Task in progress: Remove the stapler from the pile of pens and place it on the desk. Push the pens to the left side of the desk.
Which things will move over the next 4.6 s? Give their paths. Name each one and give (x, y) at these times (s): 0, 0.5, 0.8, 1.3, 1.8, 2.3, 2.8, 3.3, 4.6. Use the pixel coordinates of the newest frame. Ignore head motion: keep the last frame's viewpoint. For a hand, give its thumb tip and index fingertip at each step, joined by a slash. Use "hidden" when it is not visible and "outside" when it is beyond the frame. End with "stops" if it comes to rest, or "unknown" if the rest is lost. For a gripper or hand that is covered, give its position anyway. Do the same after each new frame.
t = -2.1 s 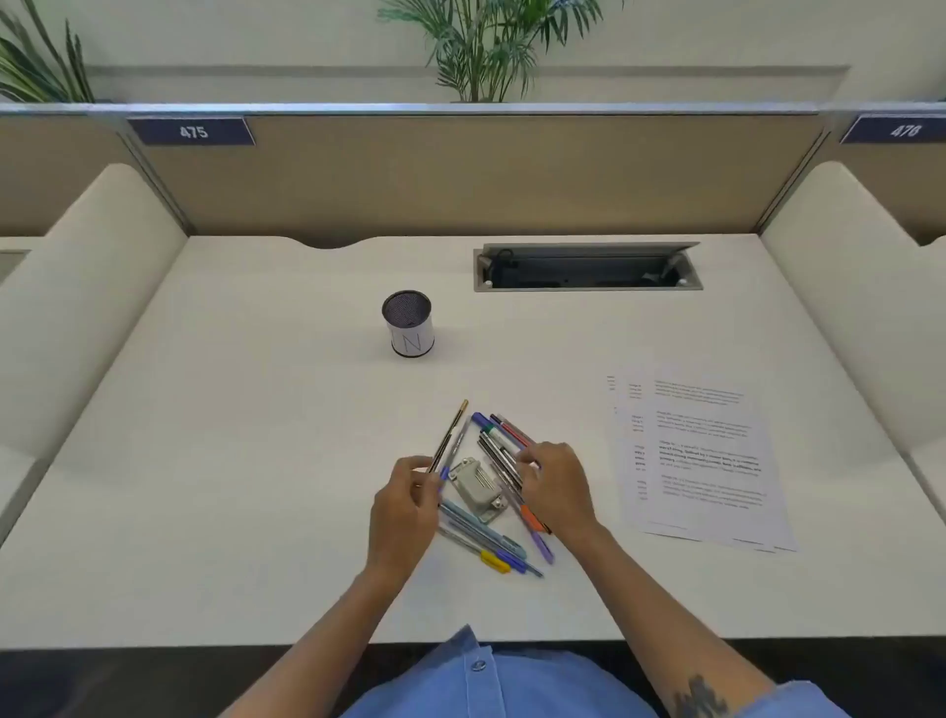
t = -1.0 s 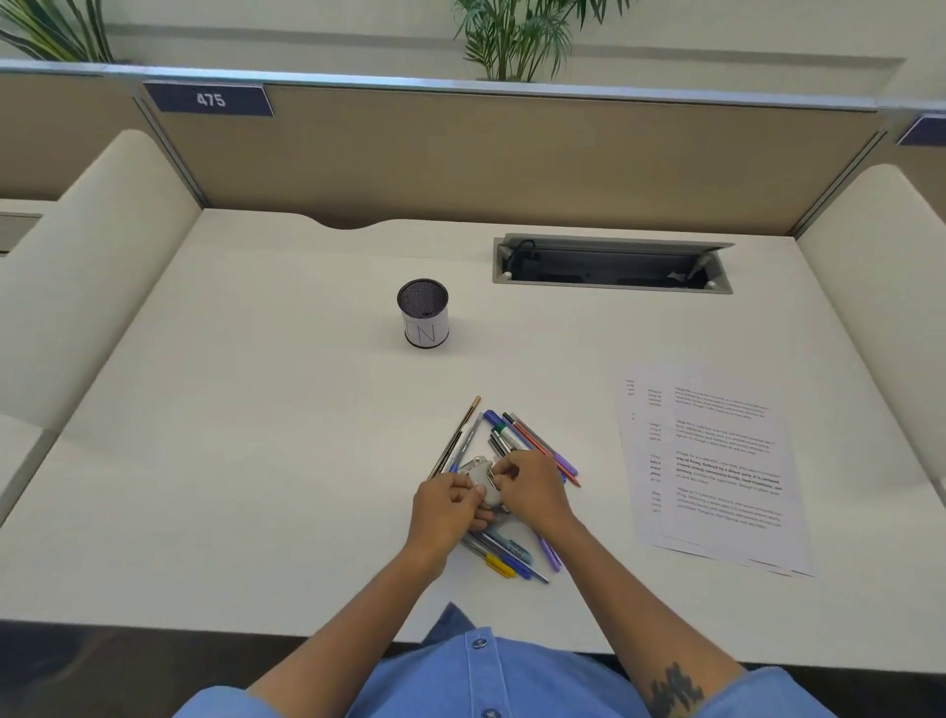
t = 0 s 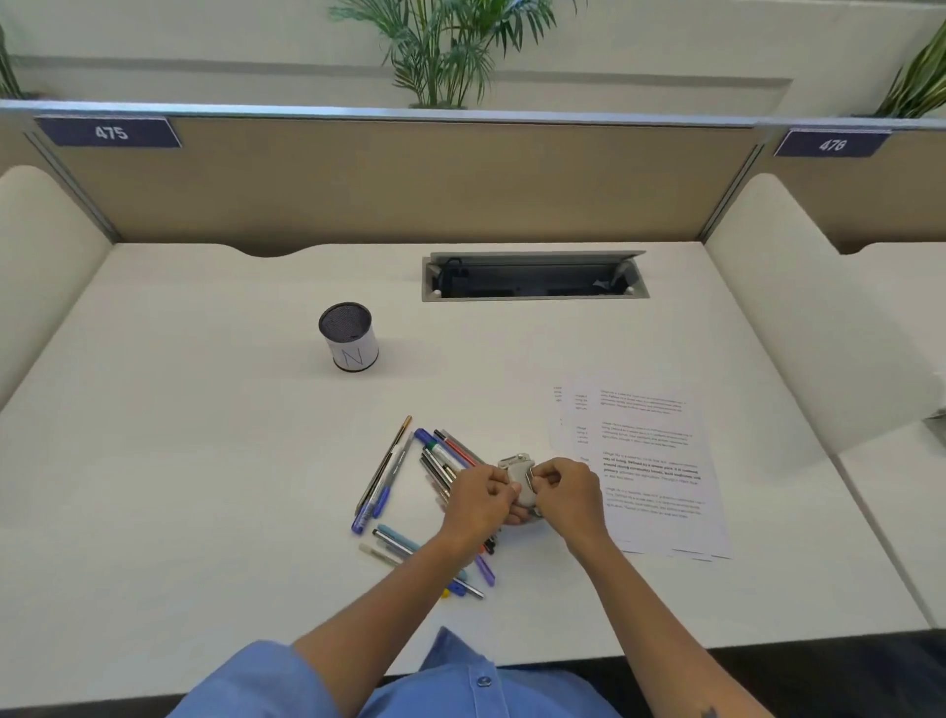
gray metal hole punch (stapler): (522, 484) (549, 492) stops
bunch of assorted pens: (426, 503) (426, 503) (426, 503) (426, 503) (423, 505) (387, 498) (252, 513) (65, 559) (14, 561)
left hand: (514, 486)/(518, 491) (543, 495)/(546, 495) (543, 493)/(545, 491) (441, 586)/(412, 491) (441, 574)/(399, 462) (411, 552)/(368, 466) (278, 558)/(223, 484) (92, 598)/(20, 532) (3, 545)/outside
right hand: (544, 485)/(535, 477) (570, 493)/(561, 487) (570, 488)/(561, 484) (447, 518)/(461, 451) (435, 522)/(445, 454) (410, 507)/(409, 460) (273, 515)/(267, 474) (80, 558)/(84, 516) (23, 526)/(48, 468)

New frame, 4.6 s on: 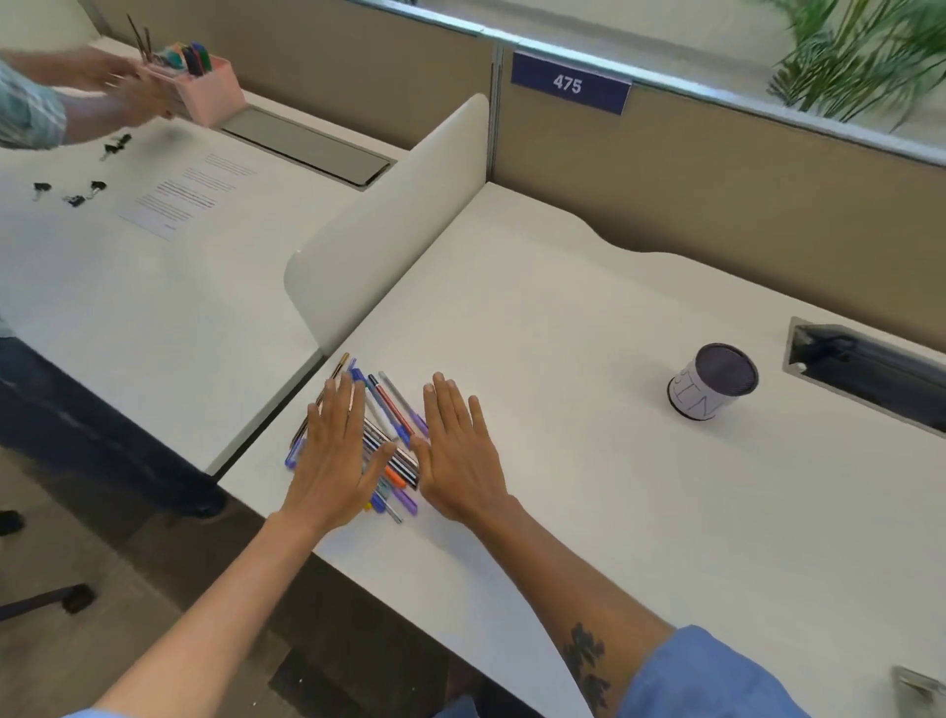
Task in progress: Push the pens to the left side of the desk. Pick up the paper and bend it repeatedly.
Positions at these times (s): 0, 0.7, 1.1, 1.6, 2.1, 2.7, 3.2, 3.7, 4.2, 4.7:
left hand: (395, 444)/(357, 383) (666, 513)/(636, 433) (906, 618)/(872, 520) outside outside outside outside outside outside outside
right hand: (409, 433)/(430, 386) (693, 504)/(715, 452) (917, 597)/outside outside outside outside outside outside outside outside

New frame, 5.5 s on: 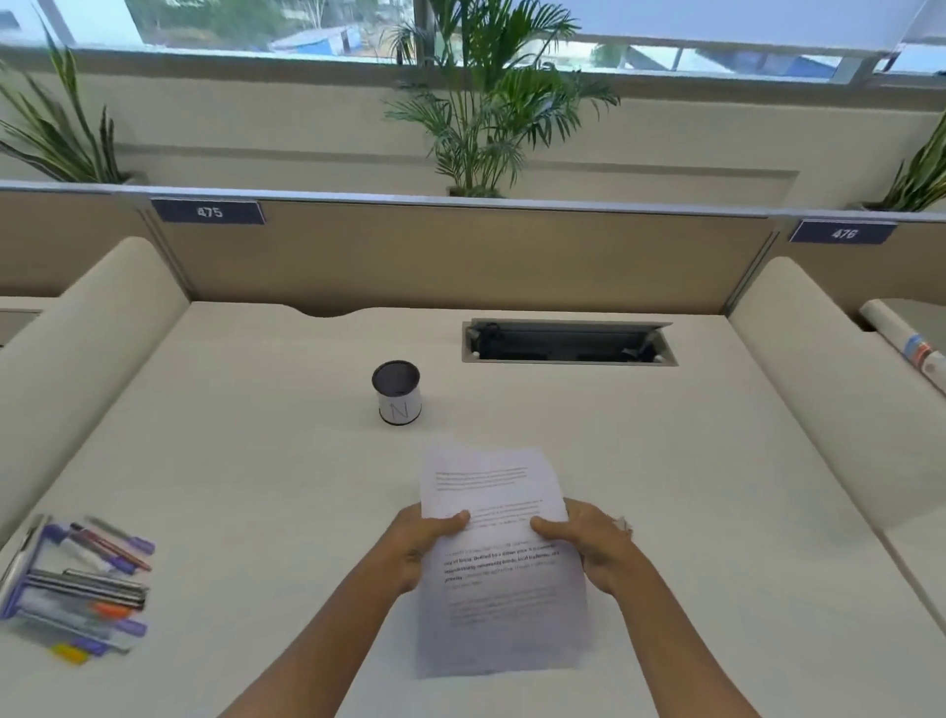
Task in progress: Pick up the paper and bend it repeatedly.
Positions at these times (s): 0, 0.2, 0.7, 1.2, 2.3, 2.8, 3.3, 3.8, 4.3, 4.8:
stack of printed paper sheets: (500, 555) (485, 523) (467, 466) (463, 489) (450, 469) (447, 442) (453, 494) (422, 481) (437, 461) (441, 460)
left hand: (475, 523)/(470, 510) (459, 496)/(451, 476) (432, 472)/(430, 460) (435, 505)/(434, 499) (356, 469)/(375, 465) (376, 467)/(377, 473) (392, 520)/(392, 506) (362, 511)/(361, 500) (389, 525)/(384, 502) (403, 461)/(414, 448)
right hand: (530, 526)/(527, 512) (516, 499)/(520, 481) (508, 478)/(518, 462) (501, 510)/(506, 498) (525, 476)/(527, 466) (525, 476)/(529, 480) (518, 514)/(519, 523) (528, 510)/(526, 499) (480, 494)/(483, 475) (501, 463)/(492, 451)

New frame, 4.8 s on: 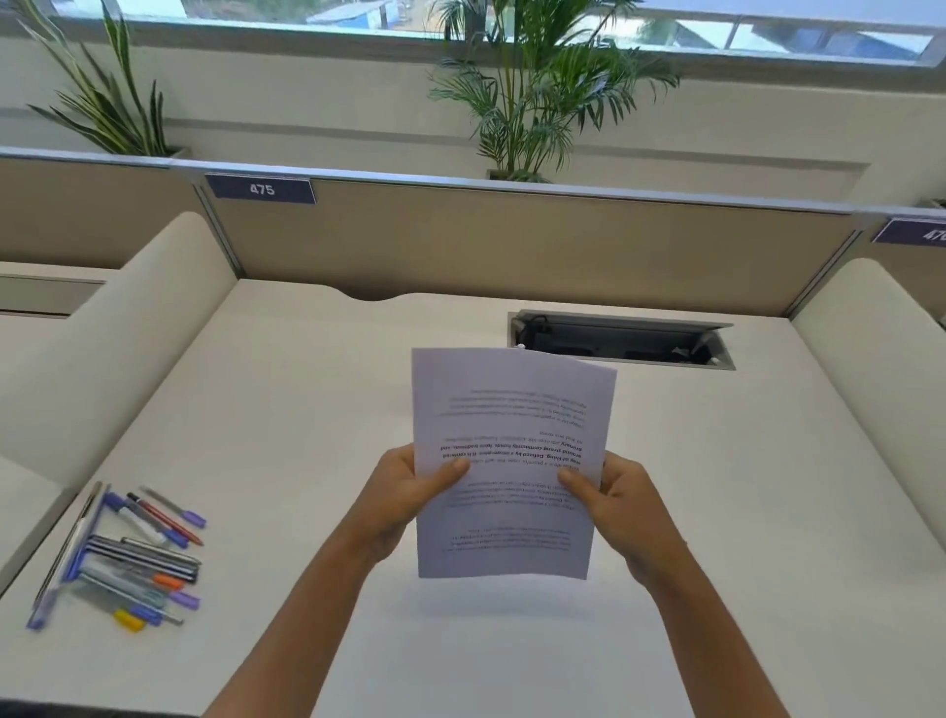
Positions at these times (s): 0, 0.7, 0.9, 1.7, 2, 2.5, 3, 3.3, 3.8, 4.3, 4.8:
stack of printed paper sheets: (508, 463) (515, 483) (513, 509) (470, 459) (514, 466) (514, 481) (513, 505) (494, 496) (489, 489) (513, 511) (582, 492)
left hand: (465, 460)/(474, 446) (469, 505)/(473, 489) (469, 517)/(481, 510) (454, 490)/(434, 464) (391, 473)/(389, 447) (425, 503)/(425, 490) (426, 515)/(433, 502) (411, 509)/(416, 492) (434, 539)/(425, 514) (485, 581)/(466, 543) (485, 549)/(513, 554)
right hand: (565, 468)/(554, 455) (559, 513)/(552, 523) (546, 533)/(537, 538) (532, 521)/(539, 499) (586, 499)/(592, 482) (584, 519)/(589, 510) (577, 534)/(580, 527) (586, 514)/(583, 502) (535, 515)/(540, 504) (558, 536)/(557, 523) (625, 520)/(625, 502)

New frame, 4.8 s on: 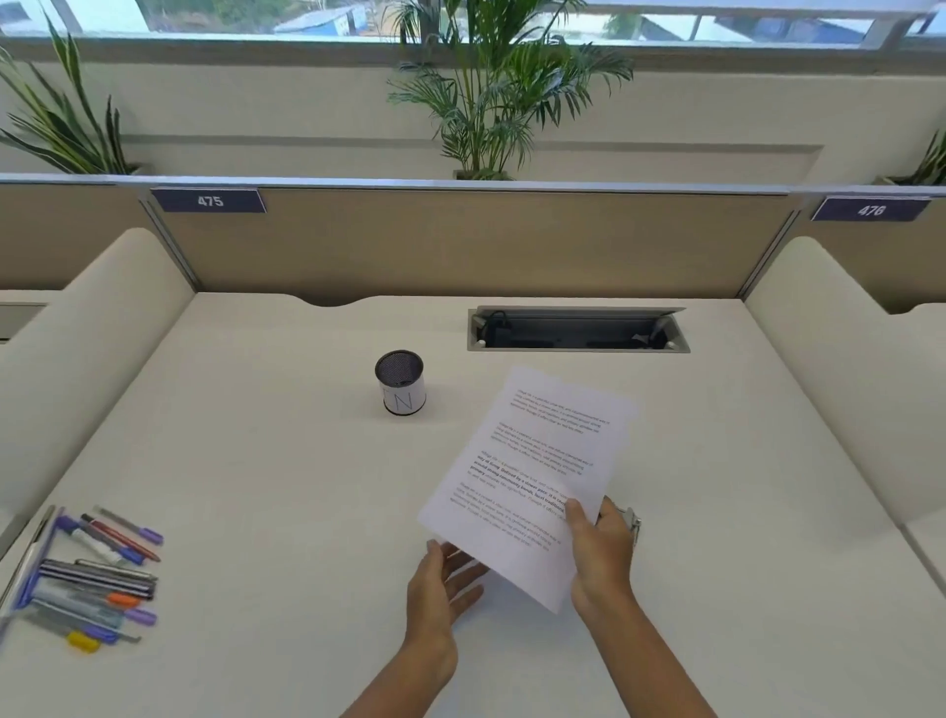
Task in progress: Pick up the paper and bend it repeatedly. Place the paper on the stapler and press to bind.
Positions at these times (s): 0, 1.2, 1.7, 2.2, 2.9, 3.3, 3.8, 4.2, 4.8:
gray metal hole punch (stapler): (631, 524) (618, 528) (524, 514) (469, 528) (466, 528) (469, 527) (474, 522) (475, 530) (473, 508)
stack of printed paper sheets: (532, 480) (663, 459) (622, 510) (555, 532) (543, 542) (536, 544) stops
left hand: (439, 542)/(467, 545) (587, 508)/(580, 510) (505, 504)/(506, 491) (450, 510)/(447, 495) (445, 517)/(447, 505) (448, 518)/(447, 502) (467, 477)/(455, 475) (470, 474)/(451, 465) (454, 483)/(428, 459)
right hand: (573, 503)/(573, 487) (708, 481)/(707, 468) (666, 520)/(663, 504) (600, 544)/(595, 527) (587, 552)/(580, 536) (578, 554)/(573, 540) (577, 549)/(573, 538) (575, 547)/(571, 534) (574, 541)/(568, 530)

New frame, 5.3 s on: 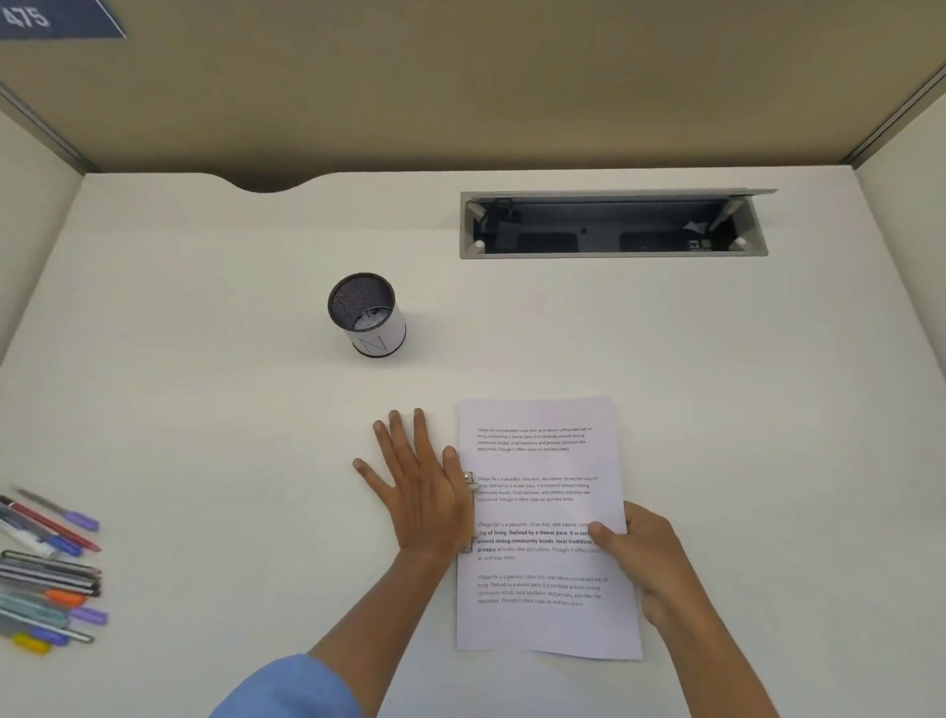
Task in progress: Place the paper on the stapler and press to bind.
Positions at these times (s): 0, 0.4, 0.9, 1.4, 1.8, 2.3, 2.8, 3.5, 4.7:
gray metal hole punch (stapler): (467, 511) (468, 516) (471, 522) (473, 551) stops
stack of printed paper sheets: (544, 523) (545, 523) (554, 527) (591, 520) (637, 480) (716, 495) (715, 496) (684, 496) (713, 514)
left hand: (443, 454)/(413, 416) (444, 453)/(413, 417) (448, 448)/(417, 421) (476, 452)/(430, 413) (568, 475)/(506, 404) (623, 488)/(638, 492) (614, 498)/(638, 490) (613, 522)/(600, 485) (578, 492)/(584, 482)
right hand: (593, 528)/(586, 513) (593, 532)/(588, 518) (604, 535)/(598, 517) (642, 525)/(640, 514) (697, 514)/(699, 484) (763, 536)/(762, 527) (744, 549)/(748, 535) (765, 593)/(775, 570) (785, 594)/(782, 589)

